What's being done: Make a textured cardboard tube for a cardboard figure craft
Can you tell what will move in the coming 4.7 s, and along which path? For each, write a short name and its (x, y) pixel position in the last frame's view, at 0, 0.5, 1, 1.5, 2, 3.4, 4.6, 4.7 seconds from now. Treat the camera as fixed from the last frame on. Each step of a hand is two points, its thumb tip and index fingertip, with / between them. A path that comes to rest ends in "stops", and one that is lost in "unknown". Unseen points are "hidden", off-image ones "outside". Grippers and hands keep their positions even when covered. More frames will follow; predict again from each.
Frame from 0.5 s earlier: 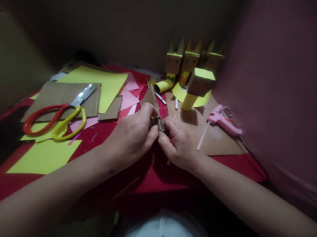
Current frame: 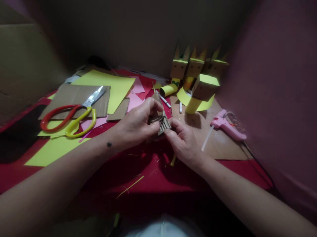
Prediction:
small brown cardboard rectangle: (159, 114) (161, 111) (161, 106) (156, 104) (154, 106) (158, 109) (162, 108) (162, 108)
left hand: (159, 123)/(162, 115) (161, 130)/(158, 128) (157, 124)/(158, 123) (154, 119)/(152, 119) (151, 120)/(150, 122) (147, 120)/(147, 125) (153, 122)/(152, 128) (153, 121)/(151, 129)
right hand: (165, 129)/(166, 133) (169, 125)/(173, 131) (166, 117)/(168, 122) (159, 113)/(161, 116) (159, 115)/(164, 121) (154, 118)/(155, 128) (159, 120)/(160, 128) (159, 120)/(161, 128)

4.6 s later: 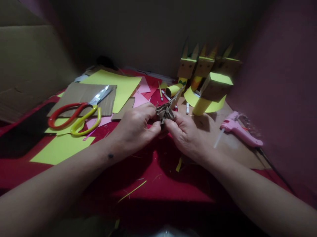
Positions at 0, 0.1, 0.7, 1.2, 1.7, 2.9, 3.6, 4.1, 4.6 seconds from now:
left hand: (159, 122)/(158, 129) (159, 121)/(157, 130) (157, 121)/(157, 129) (159, 120)/(160, 128) (158, 121)/(162, 127) (156, 122)/(156, 128) (159, 123)/(159, 126) (162, 122)/(164, 128) unknown

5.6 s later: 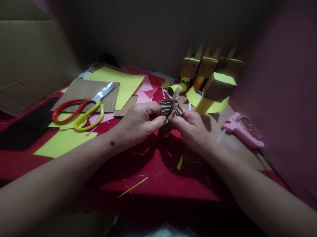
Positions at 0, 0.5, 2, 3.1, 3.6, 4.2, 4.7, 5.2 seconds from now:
small brown cardboard rectangle: (173, 107) (174, 105) (171, 110) (161, 96) (166, 98) (164, 98) (167, 97) (167, 103)
left hand: (165, 119)/(165, 125) (161, 120)/(164, 121) (160, 125)/(161, 132) (160, 121)/(161, 124) (171, 119)/(177, 106) (168, 118)/(177, 109) (167, 114)/(171, 110) (167, 117)/(175, 106)
right hand: (169, 120)/(170, 124) (170, 119)/(170, 126) (167, 126)/(168, 129) (168, 117)/(165, 121) (177, 112)/(172, 109) (174, 114)/(176, 110) (178, 117)/(173, 101) (173, 114)/(172, 105)

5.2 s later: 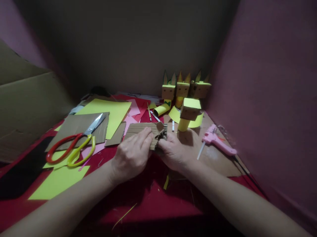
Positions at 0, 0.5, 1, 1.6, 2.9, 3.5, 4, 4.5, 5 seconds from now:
small brown cardboard rectangle: (147, 134) (154, 140) (153, 138) (158, 130) (152, 117) (154, 120) (162, 122) (154, 131) (149, 138)
ridged corrugated cardboard layer: hidden hidden hidden hidden (132, 122) (130, 126) (99, 125) (118, 129) (113, 117)
left hand: (150, 144)/(154, 135) (144, 139)/(151, 132) (143, 143)/(149, 134) (143, 137)/(145, 130) (143, 137)/(141, 143) (141, 138)/(142, 136) (114, 135)/(118, 122) (121, 128)/(112, 114) (140, 113)/(139, 124)
right hand: (152, 143)/(150, 136) (154, 145)/(154, 140) (155, 143)/(156, 135) (153, 137)/(154, 130) (149, 137)/(146, 141) (146, 135)/(145, 131) (155, 133)/(156, 125) (152, 144)/(152, 133) (147, 152)/(143, 133)

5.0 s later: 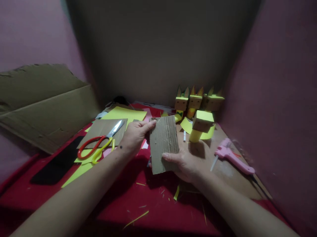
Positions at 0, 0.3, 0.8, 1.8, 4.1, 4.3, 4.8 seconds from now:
small brown cardboard rectangle: (164, 145) (162, 148) (161, 160) (172, 169) (171, 158) (169, 162) (169, 162)
left hand: (157, 122)/(155, 131) (155, 125)/(155, 130) (159, 139)/(158, 126) (161, 137)/(160, 136) (157, 137)/(159, 136) (159, 140)/(160, 137) (155, 138)/(157, 139)
right hand: (162, 158)/(158, 140) (161, 160)/(157, 147) (165, 152)/(159, 152) unknown

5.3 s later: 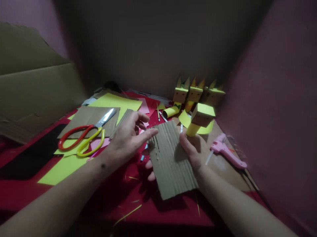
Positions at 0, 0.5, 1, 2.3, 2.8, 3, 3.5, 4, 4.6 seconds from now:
small brown cardboard rectangle: (171, 159) (161, 145) (161, 140) (163, 145) (159, 148) (158, 148) (155, 161) stops
left hand: (156, 132)/(152, 129) (149, 125)/(145, 126) (156, 130)/(156, 128) (161, 140)/(161, 145) (161, 137)/(161, 137) (161, 138)/(159, 138) (147, 123)/(145, 119) (148, 126)/(148, 127) (146, 127)/(146, 129)
right hand: (181, 129)/(151, 149) (179, 127)/(147, 139) (168, 141)/(153, 137) (176, 131)/(148, 144) (165, 149)/(149, 150) (162, 150)/(149, 151) (167, 146)/(142, 173) (167, 146)/(143, 178) (165, 146)/(143, 176)

